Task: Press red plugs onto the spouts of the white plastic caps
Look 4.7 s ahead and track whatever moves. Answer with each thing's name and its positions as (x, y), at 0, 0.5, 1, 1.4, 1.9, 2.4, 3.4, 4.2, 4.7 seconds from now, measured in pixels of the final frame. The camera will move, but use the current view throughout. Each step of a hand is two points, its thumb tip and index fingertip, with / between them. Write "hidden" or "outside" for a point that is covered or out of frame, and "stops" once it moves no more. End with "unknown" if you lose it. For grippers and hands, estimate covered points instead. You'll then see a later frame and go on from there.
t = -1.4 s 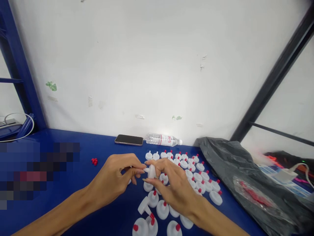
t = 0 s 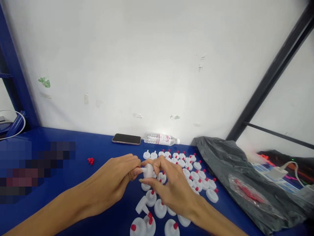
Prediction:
white plastic spout cap: (148, 171) (150, 170) (151, 169) (149, 170) (151, 171) (150, 171) (153, 154) (150, 164) (150, 168)
left hand: (139, 167)/(129, 181) (140, 164)/(130, 181) (145, 163)/(134, 180) (145, 161)/(132, 180) (145, 167)/(134, 187) (141, 168)/(130, 183) (90, 153)/(92, 152) (116, 141)/(117, 141) (146, 166)/(147, 168)
right hand: (143, 179)/(158, 179) (145, 178)/(156, 177) (152, 173)/(143, 164) (158, 171)/(148, 178) (151, 178)/(147, 181) (145, 177)/(154, 177) (153, 156)/(151, 154) (149, 171)/(148, 157) (146, 175)/(149, 163)

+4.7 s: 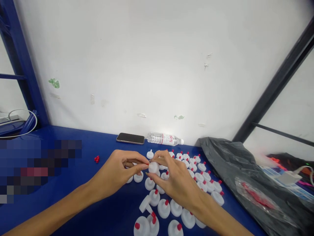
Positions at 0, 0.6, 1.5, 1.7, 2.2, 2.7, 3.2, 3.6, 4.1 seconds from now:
white plastic spout cap: (154, 168) (152, 166) (148, 155) (147, 160) (147, 164) stops
white plastic spout cap: (158, 155) (158, 155) hidden hidden (158, 155) (159, 145) (149, 156) (151, 151) (144, 154)
small red plug: (149, 163) (145, 165) (149, 149) (148, 154) (149, 158) (149, 158) (149, 158) (149, 158) hidden
small red plug: hidden hidden hidden hidden hidden (130, 142) (142, 154) (144, 152) hidden
left hand: (149, 165)/(151, 167) (138, 164)/(138, 176) (98, 152)/(101, 153) (98, 155)/(98, 157) (105, 147)/(103, 150) (132, 143)/(131, 147) (143, 153)/(145, 157) (144, 154)/(145, 155) (138, 150)/(134, 167)
right hand: (150, 174)/(152, 162) (157, 171)/(147, 169) (146, 151)/(149, 152) (144, 157)/(147, 156) (156, 147)/(160, 157) (160, 142)/(152, 141) (141, 158)/(146, 151) (145, 151)/(151, 150) (140, 160)/(136, 148)

